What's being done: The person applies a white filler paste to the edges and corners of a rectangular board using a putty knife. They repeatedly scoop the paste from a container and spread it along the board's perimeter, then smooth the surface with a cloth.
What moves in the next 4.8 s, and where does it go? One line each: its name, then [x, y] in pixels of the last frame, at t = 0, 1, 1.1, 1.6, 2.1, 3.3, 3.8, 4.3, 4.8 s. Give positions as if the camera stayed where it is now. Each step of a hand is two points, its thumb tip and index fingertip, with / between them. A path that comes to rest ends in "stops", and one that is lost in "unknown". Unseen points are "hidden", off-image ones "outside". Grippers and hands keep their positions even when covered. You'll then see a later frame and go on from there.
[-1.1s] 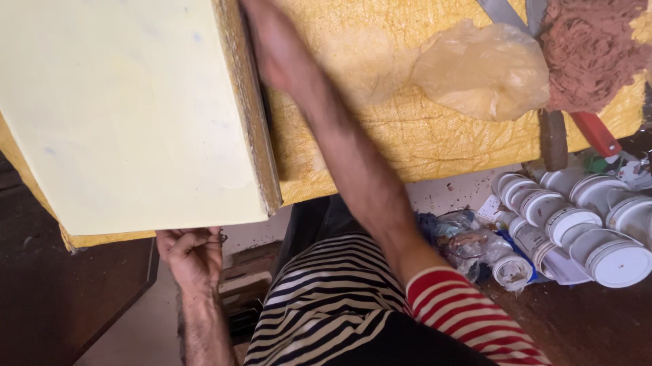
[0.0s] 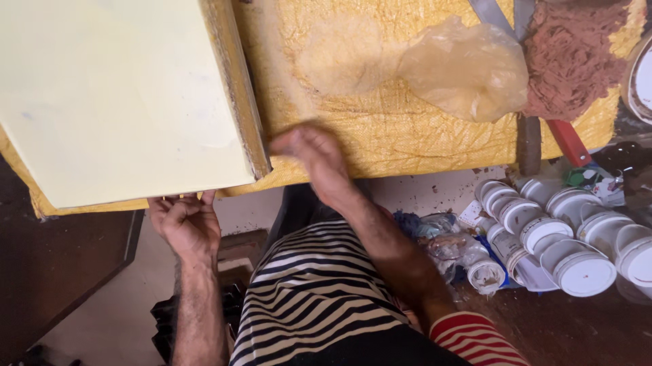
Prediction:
pale yellow rectangular board: [114, 71] [122, 64] [121, 61] [127, 65] [141, 65] [145, 56] stops
left hand: [192, 200]/[166, 168] [197, 229]/[185, 191] [204, 230]/[193, 190] [216, 214]/[199, 180] [222, 222]/[192, 193] [195, 200]/[171, 159] [201, 187]/[162, 147] [199, 202]/[174, 166] [188, 202]/[171, 169]
right hand: [294, 139]/[278, 133] outside [272, 17]/[253, 11] [283, 160]/[300, 116] [273, 21]/outside outside [318, 138]/[314, 67] outside [281, 22]/[264, 18]

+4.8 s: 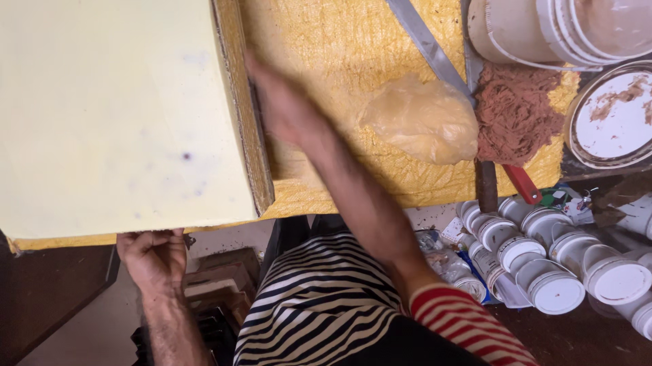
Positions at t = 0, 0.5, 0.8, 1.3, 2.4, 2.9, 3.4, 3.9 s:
pale yellow rectangular board: [114, 91] [83, 99] [84, 99] [82, 91] [91, 102] [107, 118] [95, 111] [101, 111]
left hand: [161, 231]/[143, 199] [158, 219]/[130, 187] [159, 222]/[129, 190] [149, 225]/[127, 195] [181, 221]/[152, 186] [213, 264]/[188, 234] [153, 256]/[130, 221] [152, 254]/[127, 216]
right hand: [249, 58]/[234, 51] [266, 146]/[242, 134] [291, 120]/[280, 114] [233, 59]/outside [277, 159]/[315, 109] [288, 51]/[283, 38] [264, 27]/outside outside

